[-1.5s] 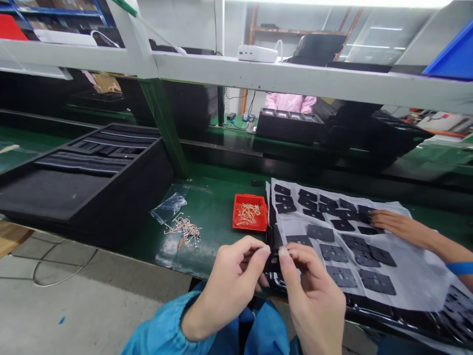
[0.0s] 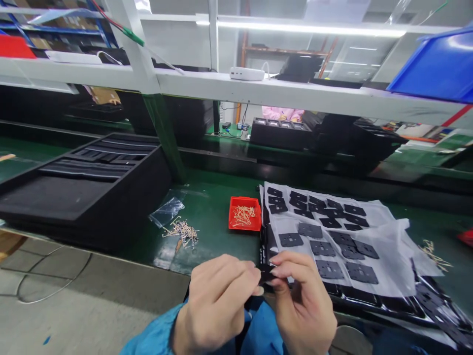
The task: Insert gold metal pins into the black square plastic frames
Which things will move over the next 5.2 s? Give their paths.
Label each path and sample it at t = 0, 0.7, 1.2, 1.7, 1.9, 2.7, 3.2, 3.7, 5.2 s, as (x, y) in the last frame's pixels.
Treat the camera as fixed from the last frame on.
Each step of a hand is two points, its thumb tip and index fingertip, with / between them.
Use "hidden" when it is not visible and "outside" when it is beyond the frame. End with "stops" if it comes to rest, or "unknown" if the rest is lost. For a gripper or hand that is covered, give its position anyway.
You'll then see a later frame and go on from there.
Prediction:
black square plastic frame: (265, 275) (265, 314) (268, 320) (275, 323) (279, 323) hidden hidden hidden hidden
left hand: (247, 279)/(262, 282) (244, 311)/(261, 332) (249, 339)/(269, 337) (248, 341)/(266, 353) outside/(273, 352) (213, 178)/(211, 174) (180, 220)/(178, 219) (175, 222)/(175, 221) (214, 232)/(210, 238)
right hand: (277, 270)/(272, 276) (283, 306)/(276, 324) unknown

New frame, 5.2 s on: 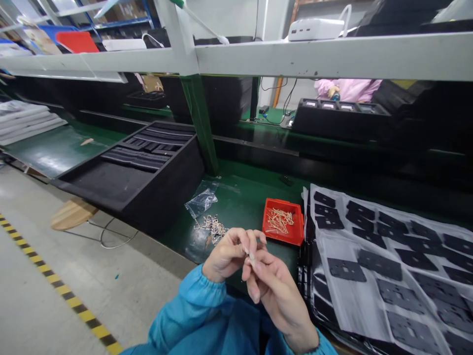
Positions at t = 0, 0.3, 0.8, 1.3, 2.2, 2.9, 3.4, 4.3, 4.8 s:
black square plastic frame: (346, 270) (346, 270) (346, 270) (346, 270) (356, 266) (337, 278) (334, 305) (335, 338) (332, 350)
gold metal pin: (249, 256) (255, 242) (281, 253) (311, 266) hidden (345, 281) (336, 307) hidden hidden
left hand: (252, 251)/(245, 251) (248, 246)/(249, 235) (225, 214)/(224, 188) (302, 248)/(305, 241) (343, 264)/(345, 264) (344, 281)/(334, 263) (325, 309)/(339, 306) (311, 304)/(316, 325) (310, 324)/(314, 337)
right hand: (253, 259)/(248, 269) (257, 250)/(253, 254) (276, 233)/(280, 223) (314, 270)/(301, 273) (432, 321)/(441, 313) (355, 283)/(356, 271) (350, 315)/(350, 296) (361, 347)/(366, 317) (362, 350)/(367, 330)

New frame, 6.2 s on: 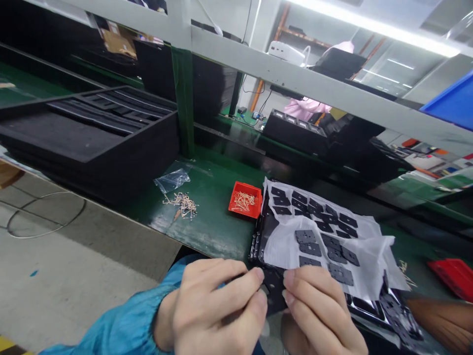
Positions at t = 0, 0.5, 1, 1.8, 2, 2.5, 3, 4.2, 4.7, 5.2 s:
black square plastic frame: (272, 289) (266, 281) (268, 291) hidden hidden hidden hidden hidden hidden hidden
gold metal pin: hidden hidden hidden hidden hidden (164, 196) (195, 216) hidden (237, 227) (288, 255)
left hand: (259, 282)/(266, 289) (239, 284)/(257, 285) (255, 309)/(267, 312) (208, 163)/(206, 160) (177, 182)/(176, 182) (169, 191)/(164, 195) (195, 207)/(190, 218) (201, 194)/(207, 167) (237, 187)/(241, 190) (279, 210)/(278, 206)
right hand: (289, 291)/(281, 310) (276, 294)/(285, 282) (287, 291)/(274, 307) (210, 253)/(207, 265) unknown

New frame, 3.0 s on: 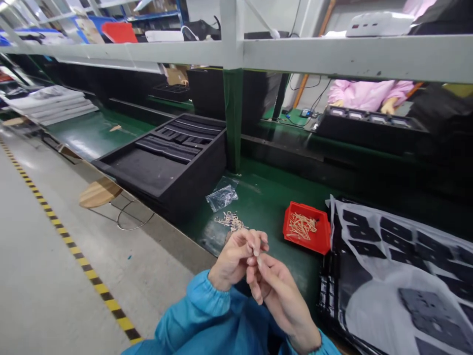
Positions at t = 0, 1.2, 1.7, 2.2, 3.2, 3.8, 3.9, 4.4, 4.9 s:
black square plastic frame: (367, 248) (367, 248) (367, 248) (363, 244) (430, 334) outside outside outside outside
gold metal pin: (255, 255) hidden (311, 279) (414, 352) (448, 342) outside outside outside hidden
left hand: (257, 248)/(248, 254) (265, 235)/(264, 193) (308, 224)/(307, 220) (363, 246)/(361, 239) (459, 351)/(451, 338) outside outside outside outside
right hand: (260, 259)/(248, 266) (303, 244)/(296, 236) (322, 274)/(305, 280) outside/(408, 347) outside/(458, 354) outside outside outside outside

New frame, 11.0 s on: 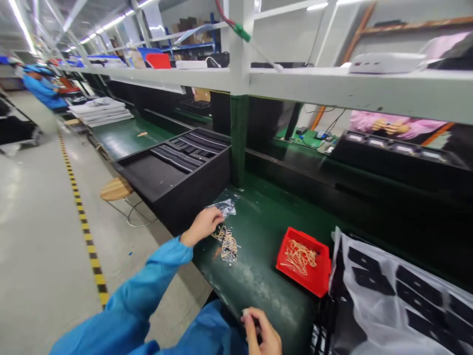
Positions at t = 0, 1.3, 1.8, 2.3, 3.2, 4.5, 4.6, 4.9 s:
black square plastic frame: (372, 281) (372, 281) (372, 281) (372, 281) (372, 281) (369, 269) (376, 267) outside
gold metal pin: hidden (219, 226) (217, 272) (220, 289) (241, 280) hidden hidden hidden
left hand: (227, 216)/(225, 217) (221, 221)/(220, 223) (216, 270)/(217, 270) (221, 286)/(219, 288) (237, 260)/(236, 266) (384, 278)/(376, 259) (383, 274)/(376, 263) outside
right hand: (246, 312)/(241, 314) (238, 300)/(237, 303) (222, 278)/(213, 284) (224, 295)/(216, 295) (246, 303)/(237, 301) outside outside outside

